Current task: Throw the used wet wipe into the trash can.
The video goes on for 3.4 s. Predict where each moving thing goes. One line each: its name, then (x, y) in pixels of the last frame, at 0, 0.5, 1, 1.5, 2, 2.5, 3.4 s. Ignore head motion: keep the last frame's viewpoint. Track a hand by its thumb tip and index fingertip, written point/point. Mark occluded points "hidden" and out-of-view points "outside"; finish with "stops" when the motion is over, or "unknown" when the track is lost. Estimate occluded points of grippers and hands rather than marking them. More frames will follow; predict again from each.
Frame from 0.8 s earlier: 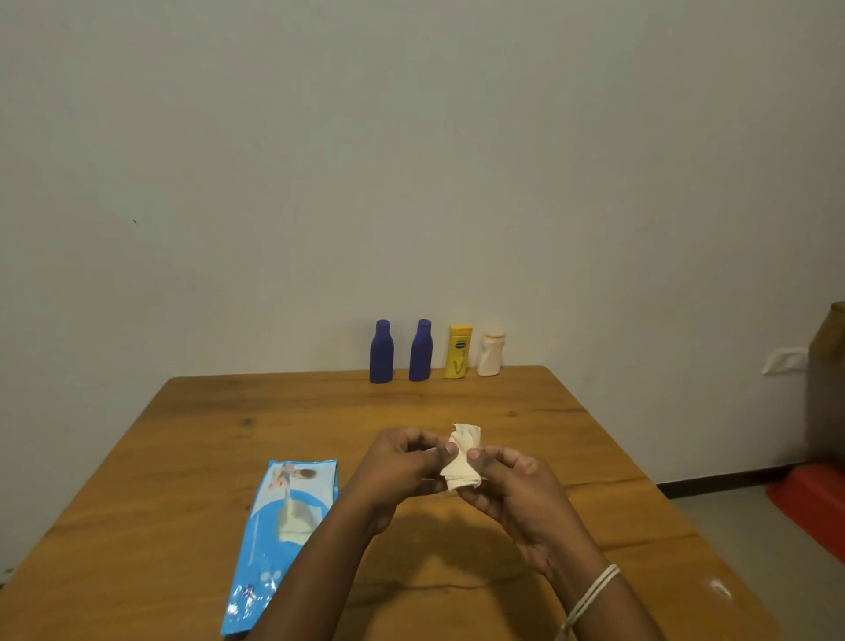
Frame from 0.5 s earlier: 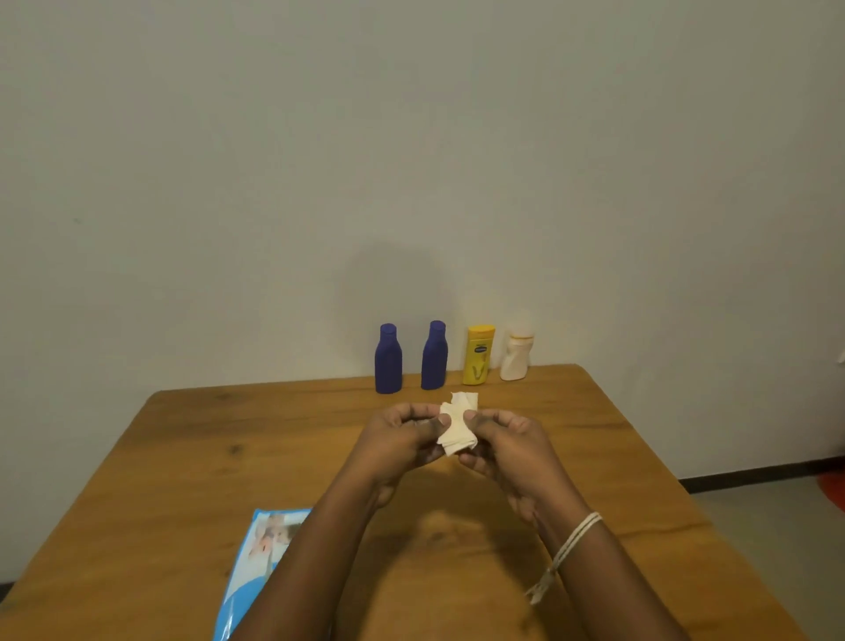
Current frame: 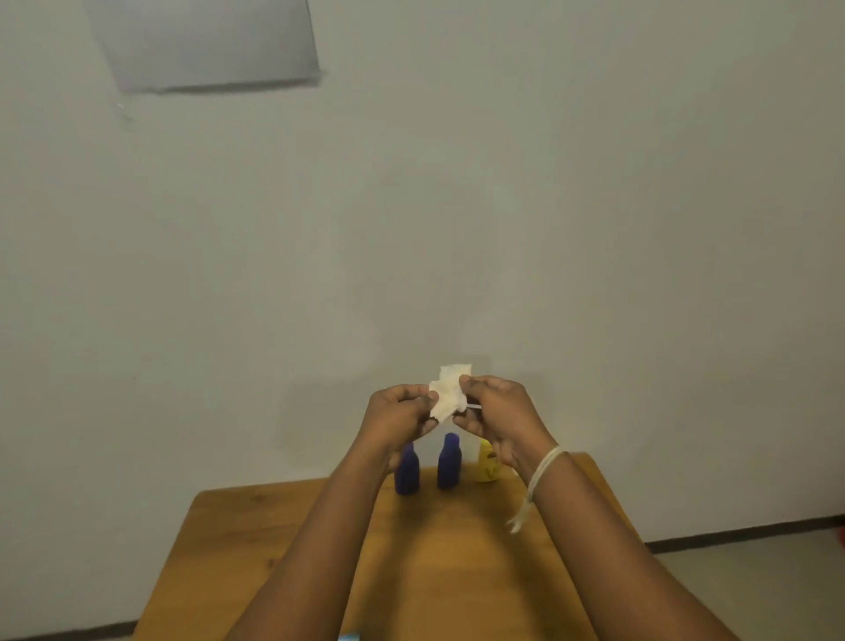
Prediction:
used white wet wipe: (450, 391) (466, 383) (586, 422) (728, 566) (728, 581) (695, 592) hidden
blue wet wipes pack: (349, 637) (349, 637) (349, 637) (349, 637) (349, 637) (349, 637) outside
left hand: (434, 402)/(437, 399) (451, 365)/(457, 378) (581, 421)/(575, 422) (724, 578)/(721, 580) (731, 585)/(720, 588) (646, 578)/(646, 580) outside
right hand: (462, 383)/(453, 387) (468, 375)/(474, 371) (585, 426)/(585, 420) (745, 577)/(737, 566) (743, 587)/(745, 582) (741, 568)/(737, 571) outside

